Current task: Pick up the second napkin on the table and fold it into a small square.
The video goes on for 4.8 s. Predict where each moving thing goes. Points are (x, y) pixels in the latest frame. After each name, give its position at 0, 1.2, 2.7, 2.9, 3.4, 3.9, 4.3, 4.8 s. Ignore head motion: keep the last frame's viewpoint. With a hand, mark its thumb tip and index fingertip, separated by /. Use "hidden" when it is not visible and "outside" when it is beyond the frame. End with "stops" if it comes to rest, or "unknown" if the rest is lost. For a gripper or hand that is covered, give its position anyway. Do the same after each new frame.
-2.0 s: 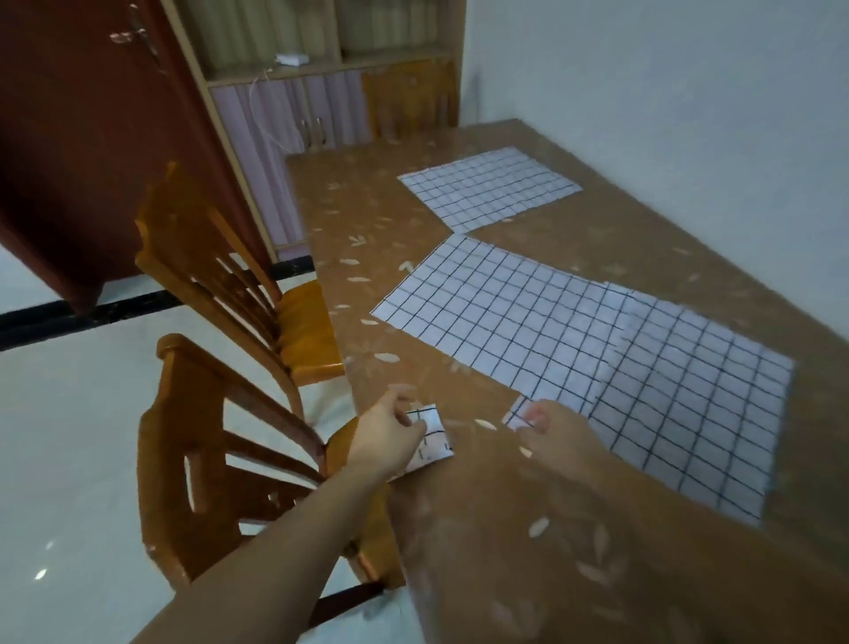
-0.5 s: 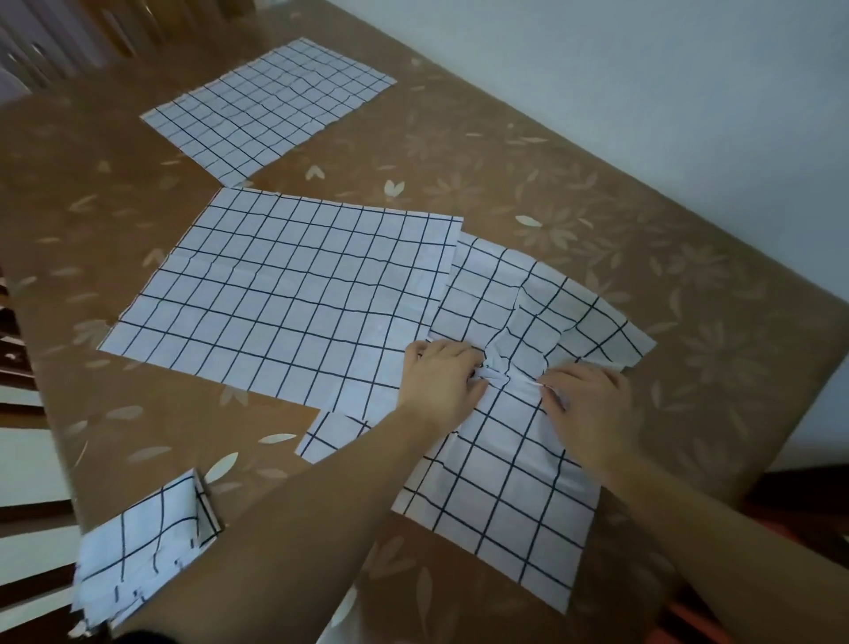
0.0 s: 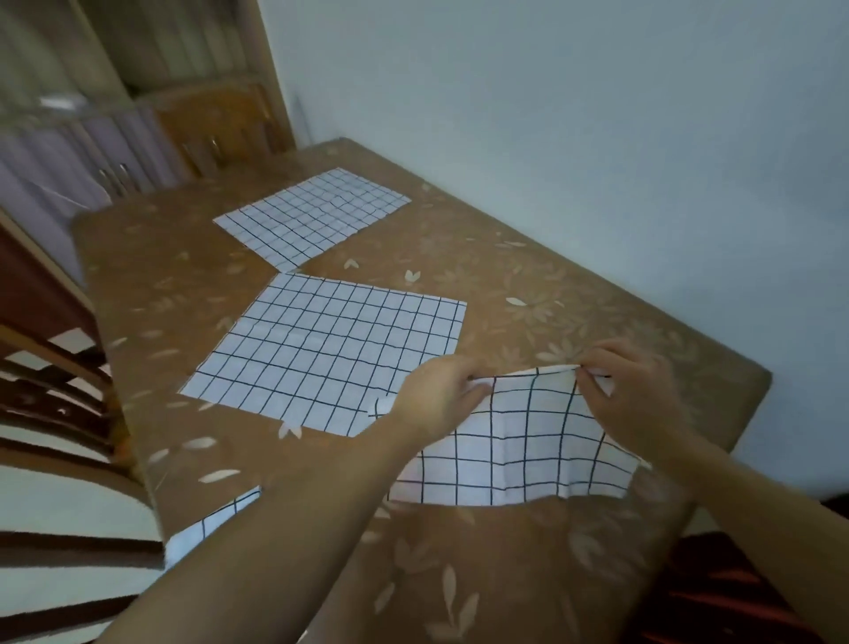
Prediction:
white grid-patterned napkin: (520, 436) hidden outside outside outside hidden outside (152, 617)
left hand: (488, 382)/(478, 389) outside outside/(81, 360) outside/(50, 333) outside/(58, 348) (26, 371)/(150, 314) (247, 28)/(243, 118) outside
right hand: (578, 366)/(575, 368) (94, 538)/(220, 573) (465, 252)/(440, 257) (494, 222)/(452, 269) (507, 186)/(472, 260) (452, 172)/(466, 330) (421, 375)/(501, 401) (477, 506)/(544, 519)

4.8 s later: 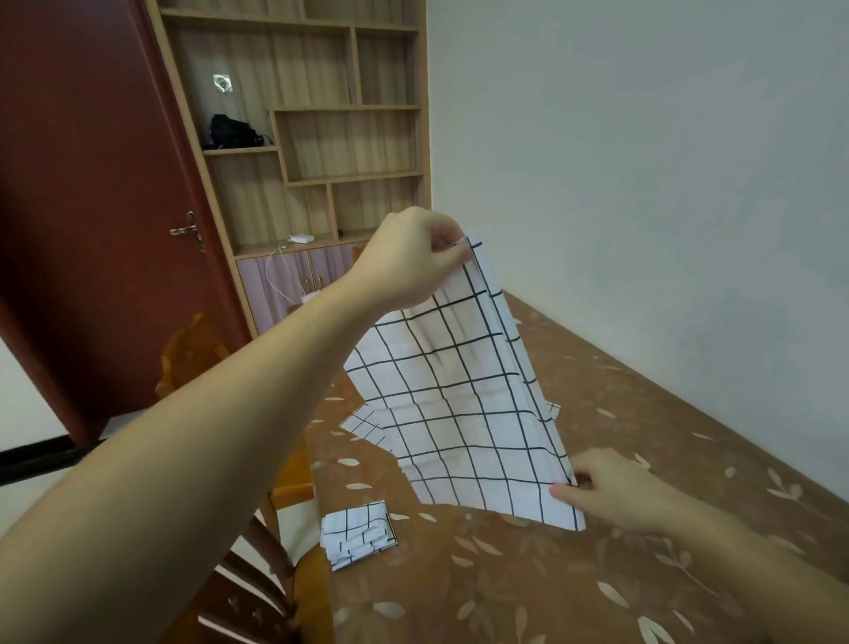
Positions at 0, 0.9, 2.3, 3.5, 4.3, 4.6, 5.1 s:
white grid-patterned napkin: (458, 398) (451, 424) (484, 499) (477, 440) (506, 432) (502, 462) (464, 426)
left hand: (466, 241)/(459, 259) (472, 272)/(464, 290) (430, 428)/(433, 442) (408, 383)/(409, 393) (410, 374)/(381, 350) (501, 393)/(491, 396) (455, 362)/(460, 376)
right hand: (551, 484)/(591, 493) (504, 418)/(511, 425) (560, 447)/(568, 418) (569, 415)/(567, 409) (549, 334)/(541, 336) (493, 364)/(484, 365) (521, 412)/(526, 390)

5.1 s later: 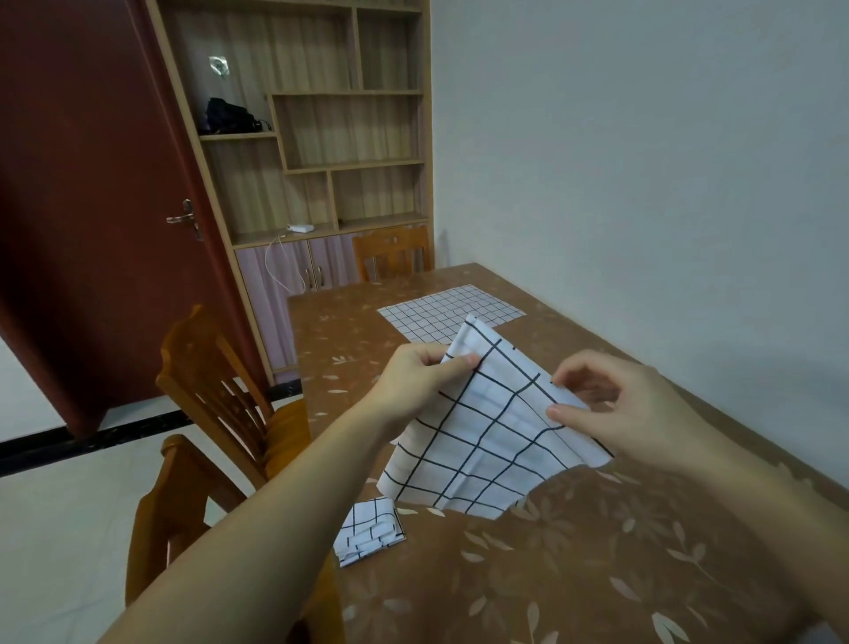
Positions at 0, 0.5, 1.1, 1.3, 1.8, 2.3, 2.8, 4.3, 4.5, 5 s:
white grid-patterned napkin: (484, 425) (486, 434) (546, 445) (571, 447) (568, 448) (555, 422) (554, 429) (517, 451) (534, 446) (586, 402)
left hand: (473, 358)/(478, 372) (466, 367)/(472, 379) (490, 370)/(487, 362) (476, 377)/(469, 371) (453, 369)/(449, 365) (457, 337)/(466, 332) (458, 332)/(466, 338) (487, 316)/(495, 323) (485, 341)/(478, 358) (488, 417)/(464, 421)
right hand: (547, 411)/(552, 388) (546, 408)/(545, 403) (579, 387)/(580, 395) (586, 386)/(590, 391) (613, 360)/(600, 364) (625, 344)/(607, 326) (624, 332)/(601, 312) (508, 315)/(509, 340) (535, 293)/(546, 327) (589, 251)/(602, 297)

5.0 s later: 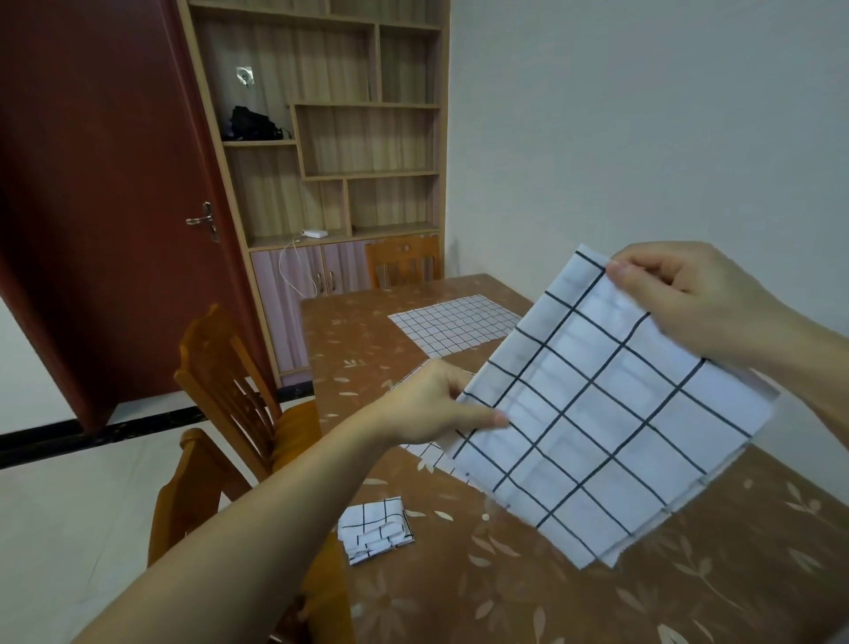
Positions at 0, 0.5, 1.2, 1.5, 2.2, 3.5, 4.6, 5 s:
white grid-patterned napkin: (604, 405) (588, 422) (559, 413) (567, 438) (559, 473) (571, 419) (589, 489) (544, 424)
left hand: (507, 417)/(482, 421) (513, 396)/(520, 397) (485, 400)/(496, 390) (478, 384)/(494, 373) (507, 390)/(521, 393) (512, 376)/(534, 359) (541, 471)/(556, 466) (509, 423)/(515, 442)
right hand: (610, 262)/(622, 305) (648, 242)/(593, 290) (599, 406)/(576, 393) (619, 407)/(609, 415) (547, 411)/(533, 416) (610, 393)/(631, 409) (536, 387)/(575, 429) (568, 395)/(571, 434)

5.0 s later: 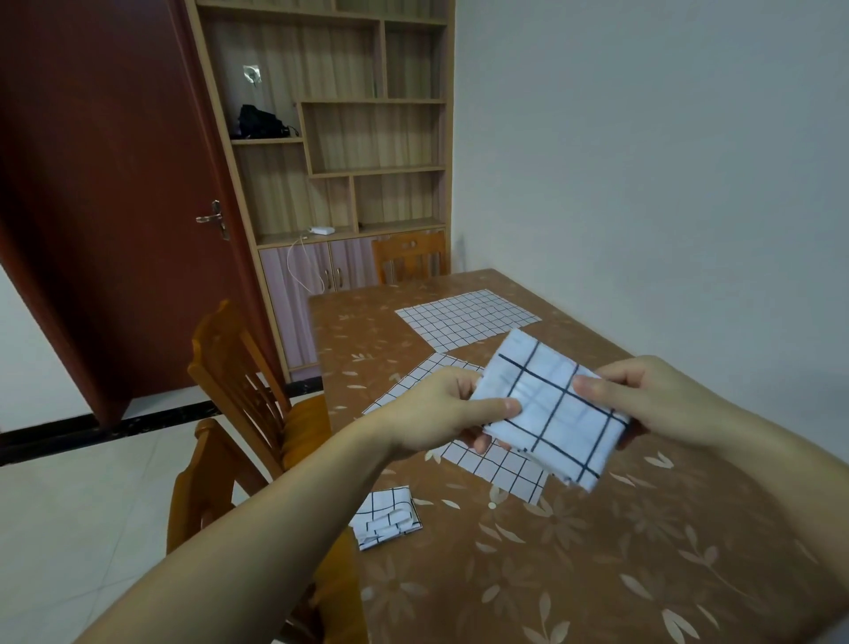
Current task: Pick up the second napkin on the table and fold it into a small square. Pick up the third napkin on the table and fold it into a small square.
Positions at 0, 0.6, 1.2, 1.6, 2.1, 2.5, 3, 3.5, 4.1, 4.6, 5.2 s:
white grid-patterned napkin: (548, 408) (544, 407) (541, 386) (544, 411) (538, 454) (539, 510) (663, 579) (710, 603) (696, 590) stops
left hand: (513, 407)/(519, 425) (506, 396)/(508, 378) (512, 408)/(510, 411) (520, 441)/(516, 450) (510, 478)/(503, 491) (488, 464)/(492, 479) (607, 535)/(609, 545) (658, 570)/(667, 569) (589, 531)/(591, 529) (351, 471)/(361, 447) (330, 390)/(340, 371)
right hand: (571, 379)/(574, 417) (578, 436)/(565, 435) (561, 418)/(551, 407) (566, 433)/(561, 426) (546, 470)/(542, 445) (552, 524)/(560, 482) (723, 604)/(706, 597) (766, 628)/(762, 616) (712, 594)/(721, 578) (438, 501)/(469, 480) (394, 413)/(433, 402)

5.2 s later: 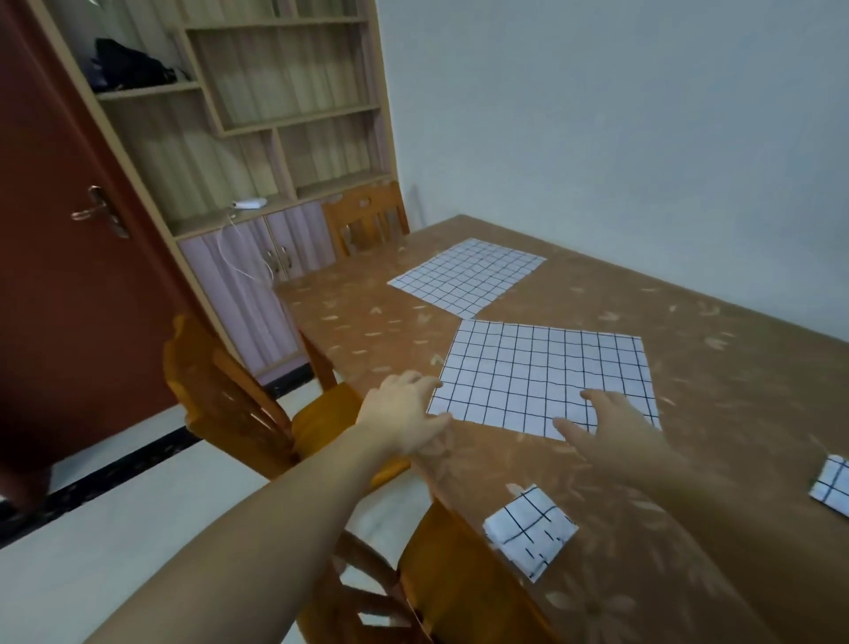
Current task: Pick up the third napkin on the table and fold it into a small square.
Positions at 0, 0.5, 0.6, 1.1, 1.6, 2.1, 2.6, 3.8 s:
white grid-patterned napkin: (547, 376) (547, 376) (547, 376) (535, 375) (518, 376) (542, 346) (566, 366) (469, 530)
left hand: (452, 408)/(440, 378) (463, 358)/(457, 330) (466, 362)/(463, 337) (489, 389)/(475, 353) (489, 389)/(483, 373) (515, 318)/(521, 276) (571, 305)/(556, 308) (360, 429)/(347, 394)
right hand: (556, 415)/(581, 387) (515, 364)/(548, 349) (508, 371)/(542, 357) (511, 391)/(557, 384) (536, 380)/(532, 385) (558, 306)/(551, 312) (604, 328)/(613, 306) (515, 466)/(594, 503)

